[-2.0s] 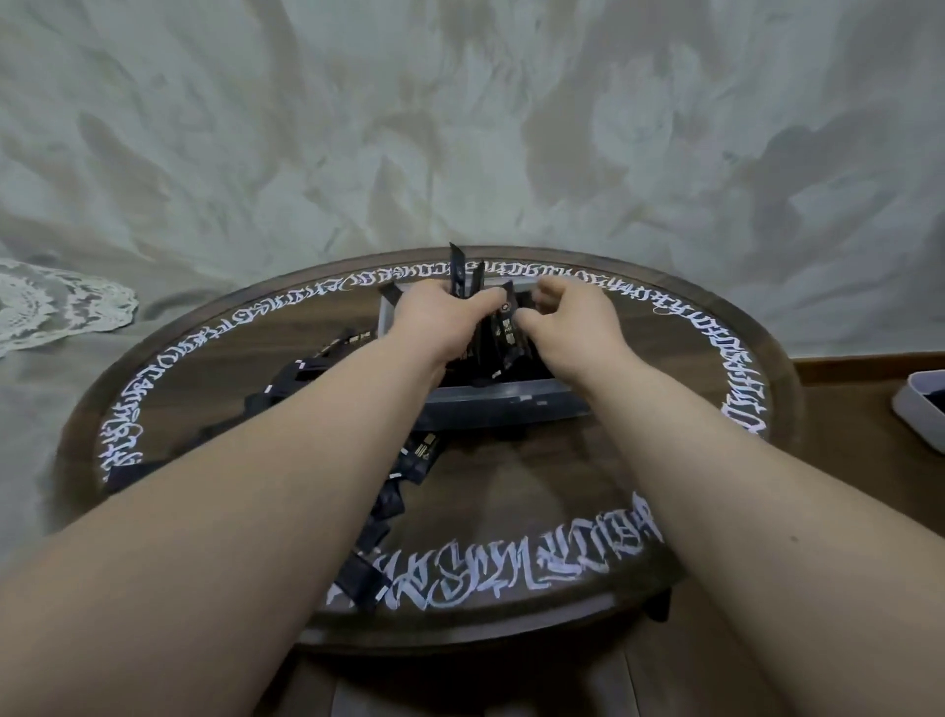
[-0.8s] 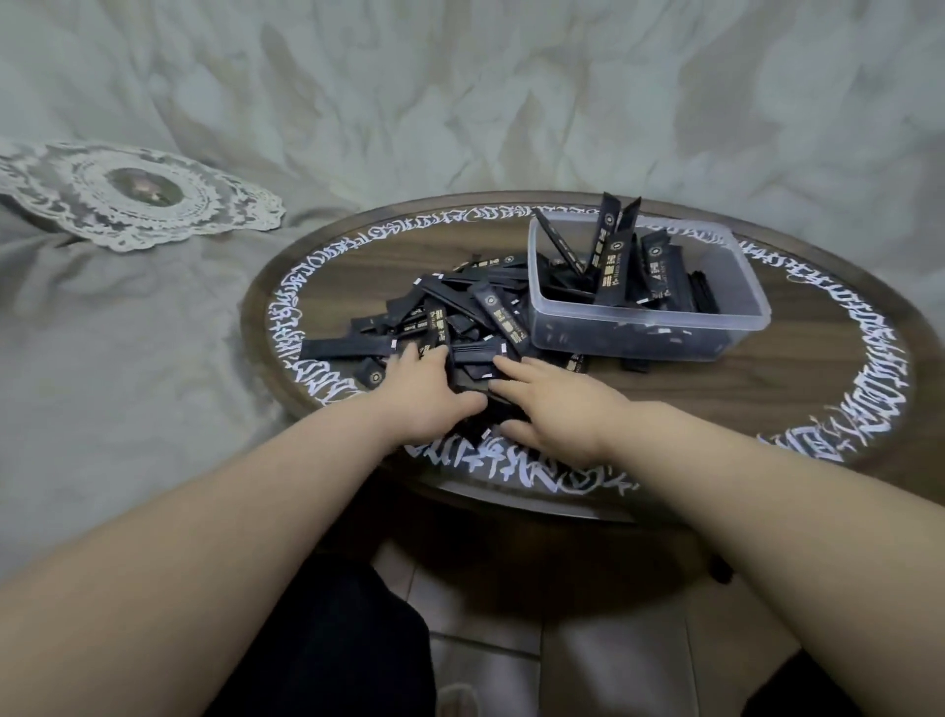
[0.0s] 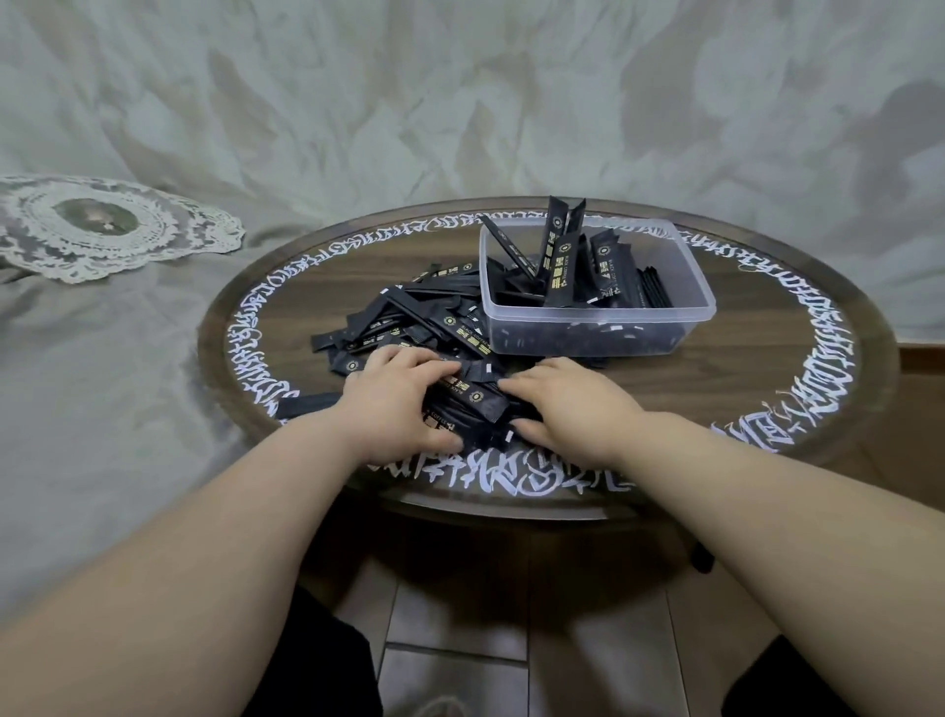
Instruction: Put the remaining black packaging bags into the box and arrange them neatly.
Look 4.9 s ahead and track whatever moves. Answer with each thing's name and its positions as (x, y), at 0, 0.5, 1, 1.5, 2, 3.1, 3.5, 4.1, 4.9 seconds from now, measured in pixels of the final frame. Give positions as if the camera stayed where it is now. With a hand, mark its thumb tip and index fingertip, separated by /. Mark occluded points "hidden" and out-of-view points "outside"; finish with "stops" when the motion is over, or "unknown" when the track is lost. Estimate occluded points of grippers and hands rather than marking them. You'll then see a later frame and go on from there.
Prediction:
bunch of black packets: (436, 396) (462, 402) (456, 395) (445, 378) (372, 339) (433, 378) (457, 278) (575, 221) (535, 266)
bunch of black packets: (505, 409) (551, 396) (533, 389) (535, 379) (471, 350) (535, 374) (579, 287) (633, 254) (620, 256)
left hand: (463, 444)/(462, 352) (479, 431)/(479, 359) (465, 406)/(473, 367) (435, 379)/(453, 360) (372, 354)/(375, 340) (418, 396)/(413, 371) (453, 307)/(444, 292) (631, 219)/(598, 239) (489, 284)/(475, 265)
right hand: (503, 416)/(492, 370) (554, 403)/(562, 395) (539, 382)/(518, 340) (559, 387)/(539, 368) (466, 379)/(494, 354) (550, 396)/(561, 386) (568, 316)/(582, 315) (625, 250)/(637, 259) (611, 293)/(610, 270)

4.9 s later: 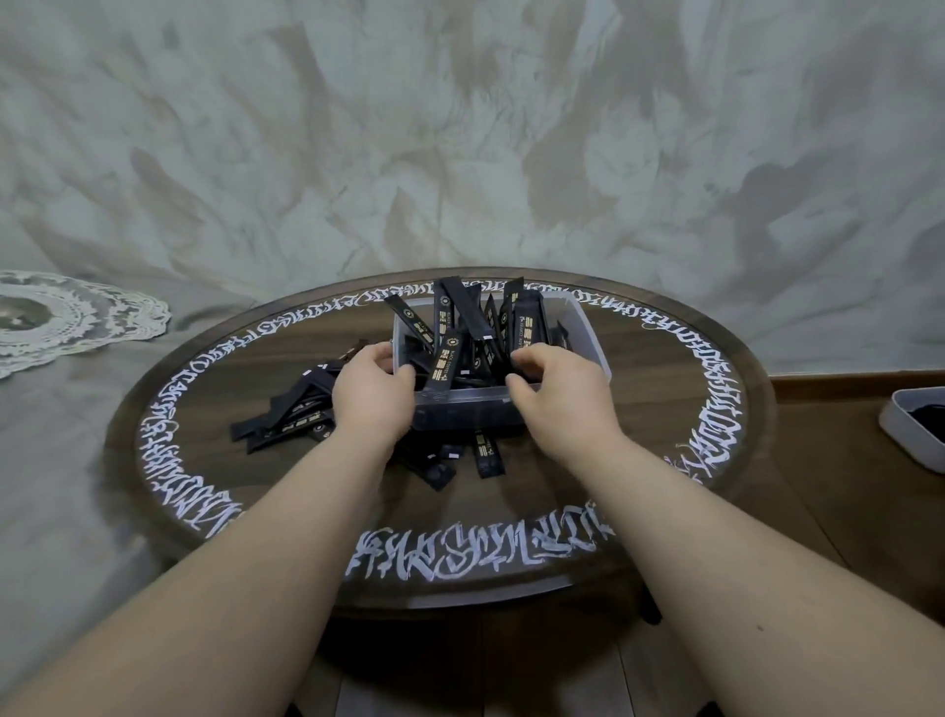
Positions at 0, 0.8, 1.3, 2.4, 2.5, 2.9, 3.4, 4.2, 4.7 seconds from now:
clear plastic box: (495, 364) (466, 386) (465, 387) (468, 381) (469, 382) (471, 381) (475, 384) stops
left hand: (403, 365)/(391, 345) (377, 418)/(355, 352) (373, 414)/(364, 358) (409, 402)/(380, 364) (407, 403)/(380, 363) (417, 402)/(379, 361) (408, 413)/(369, 344) (409, 403)/(373, 338) (422, 410)/(380, 326)
right hand: (511, 369)/(511, 346) (464, 401)/(490, 386) (463, 410)/(478, 409) (439, 405)/(462, 410) (429, 417)/(462, 417) (444, 401)/(471, 420) (423, 385)/(454, 403) (434, 408)/(467, 399) (438, 404)/(469, 415)

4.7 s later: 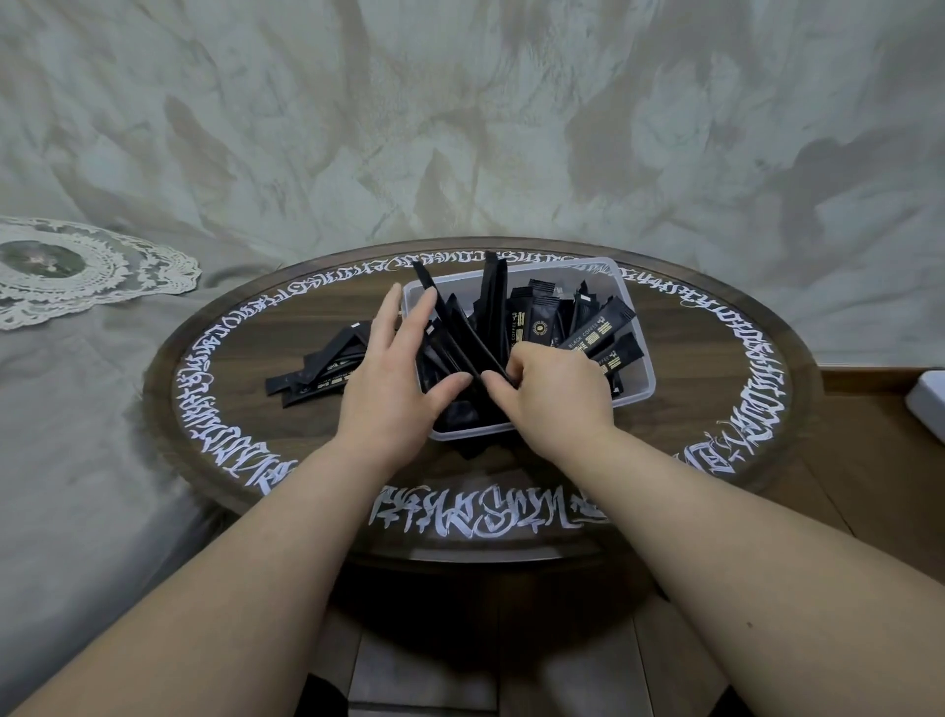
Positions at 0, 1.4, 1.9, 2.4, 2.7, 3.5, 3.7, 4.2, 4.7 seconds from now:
clear plastic box: (527, 349) (527, 350) (524, 349) (530, 354) (529, 356) (531, 355) (527, 353) (502, 347) (501, 345)
left hand: (466, 370)/(428, 282) (454, 367)/(396, 284) (450, 359)/(395, 287) (436, 355)/(418, 323) (443, 352)/(415, 330) (443, 352)/(412, 330) (439, 351)/(409, 328) (418, 345)/(386, 330) (416, 339)/(387, 327)
right hand: (482, 364)/(514, 377) (452, 377)/(468, 346) (447, 369)/(488, 377) (453, 369)/(496, 387) (468, 397)/(476, 385) (461, 413)/(455, 404) (460, 402)/(458, 407) (442, 403)/(432, 396) (435, 383)/(437, 383)

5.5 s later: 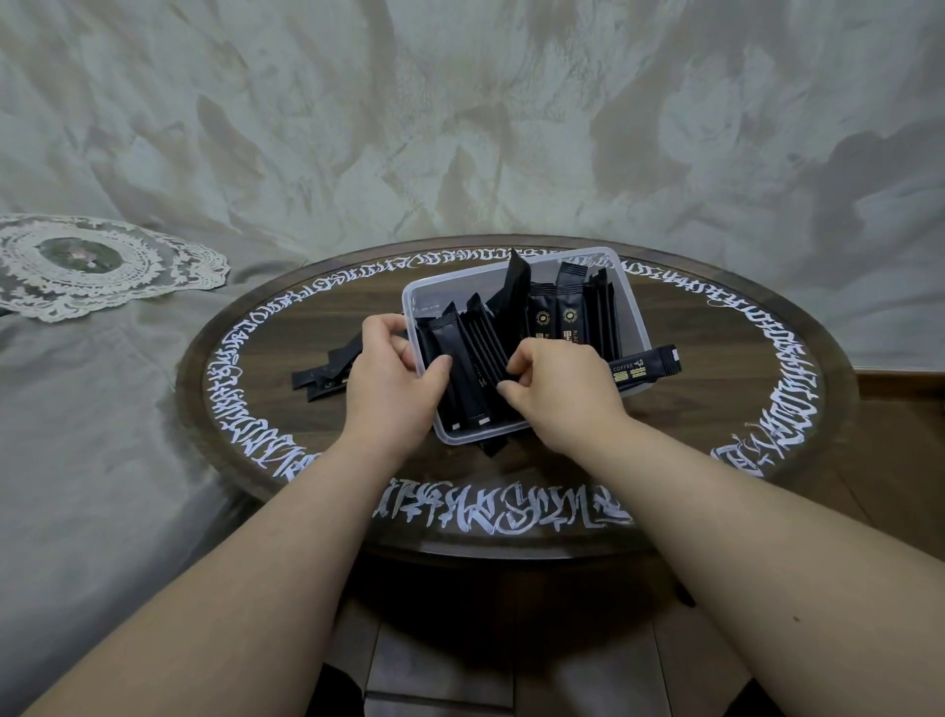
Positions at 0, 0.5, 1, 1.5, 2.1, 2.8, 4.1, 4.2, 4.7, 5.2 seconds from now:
black packet with gold lettering: (629, 371) (603, 374) (618, 368) (553, 349) hidden hidden hidden hidden hidden hidden
left hand: (445, 352)/(414, 325) (427, 342)/(414, 321) (462, 343)/(408, 302) (465, 351)/(409, 298) (461, 339)/(415, 292) (463, 342)/(410, 295) (468, 356)/(410, 293) (469, 355)/(410, 296) (471, 356)/(419, 294) (475, 357)/(424, 294)
right hand: (497, 373)/(507, 365) (584, 364)/(589, 339) (626, 356)/(647, 329) (547, 315)/(557, 291) (490, 358)/(493, 287) (472, 348)/(482, 330) (620, 382)/(590, 373) (623, 369)/(598, 364) (571, 349)/(576, 365) (573, 338)/(584, 335)

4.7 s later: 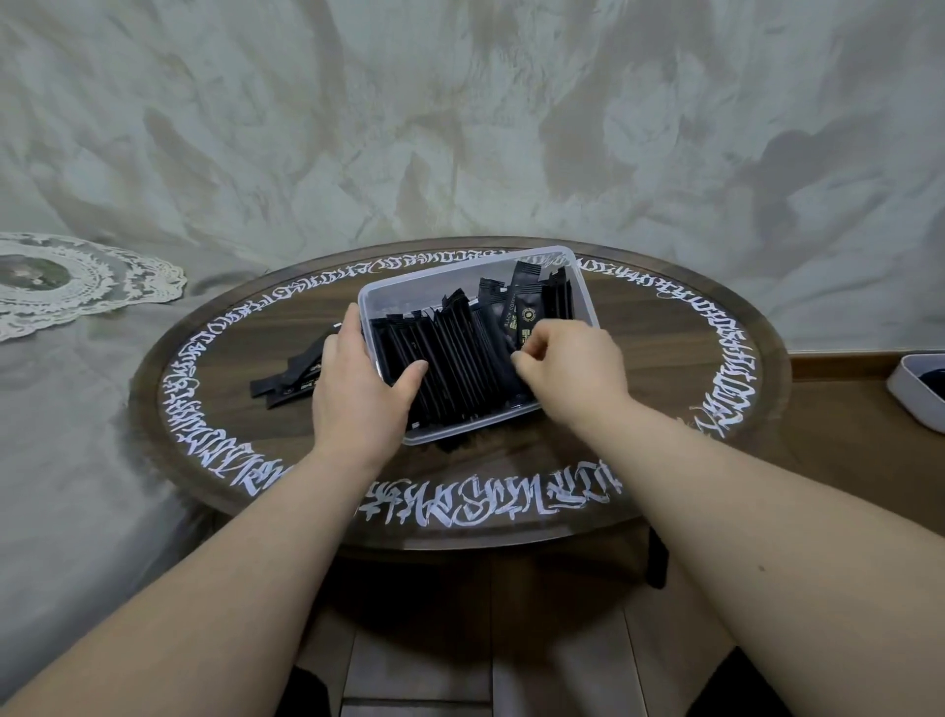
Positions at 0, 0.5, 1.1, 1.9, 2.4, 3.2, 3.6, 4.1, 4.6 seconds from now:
left hand: (422, 355)/(368, 297) (426, 356)/(373, 296) (434, 360)/(377, 292) (434, 365)/(370, 297) (436, 364)/(372, 292) (423, 357)/(369, 295) (395, 346)/(370, 295) (390, 348)/(372, 343) (396, 355)/(377, 347)
right hand: (519, 344)/(525, 359) (521, 334)/(533, 330) (505, 324)/(527, 316) (465, 356)/(494, 315) (513, 335)/(512, 344) (465, 379)/(512, 309) (433, 362)/(467, 323) (422, 382)/(470, 362) (419, 380)/(465, 341)

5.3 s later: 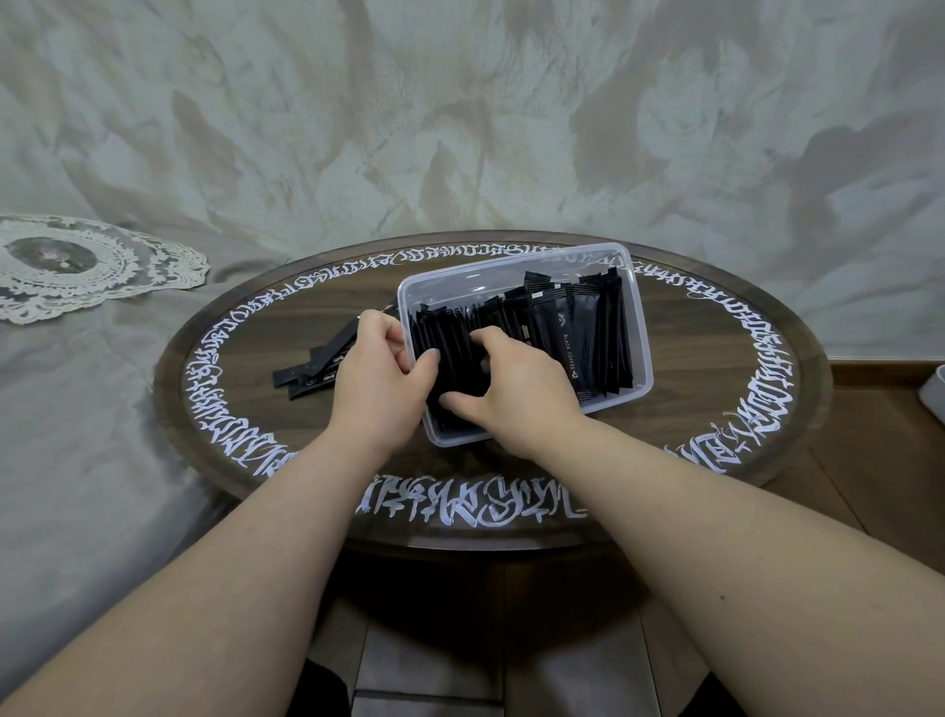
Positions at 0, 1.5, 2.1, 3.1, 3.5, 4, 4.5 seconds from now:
left hand: (432, 347)/(406, 342) (428, 367)/(410, 313) (455, 384)/(411, 315) (438, 356)/(414, 327) (444, 347)/(424, 286) (467, 357)/(420, 290) (455, 370)/(456, 306)
right hand: (438, 390)/(469, 328) (457, 387)/(478, 327) (471, 368)/(479, 337) (470, 368)/(478, 347) (468, 370)/(476, 343) (468, 382)/(479, 351) (469, 372)/(479, 341)

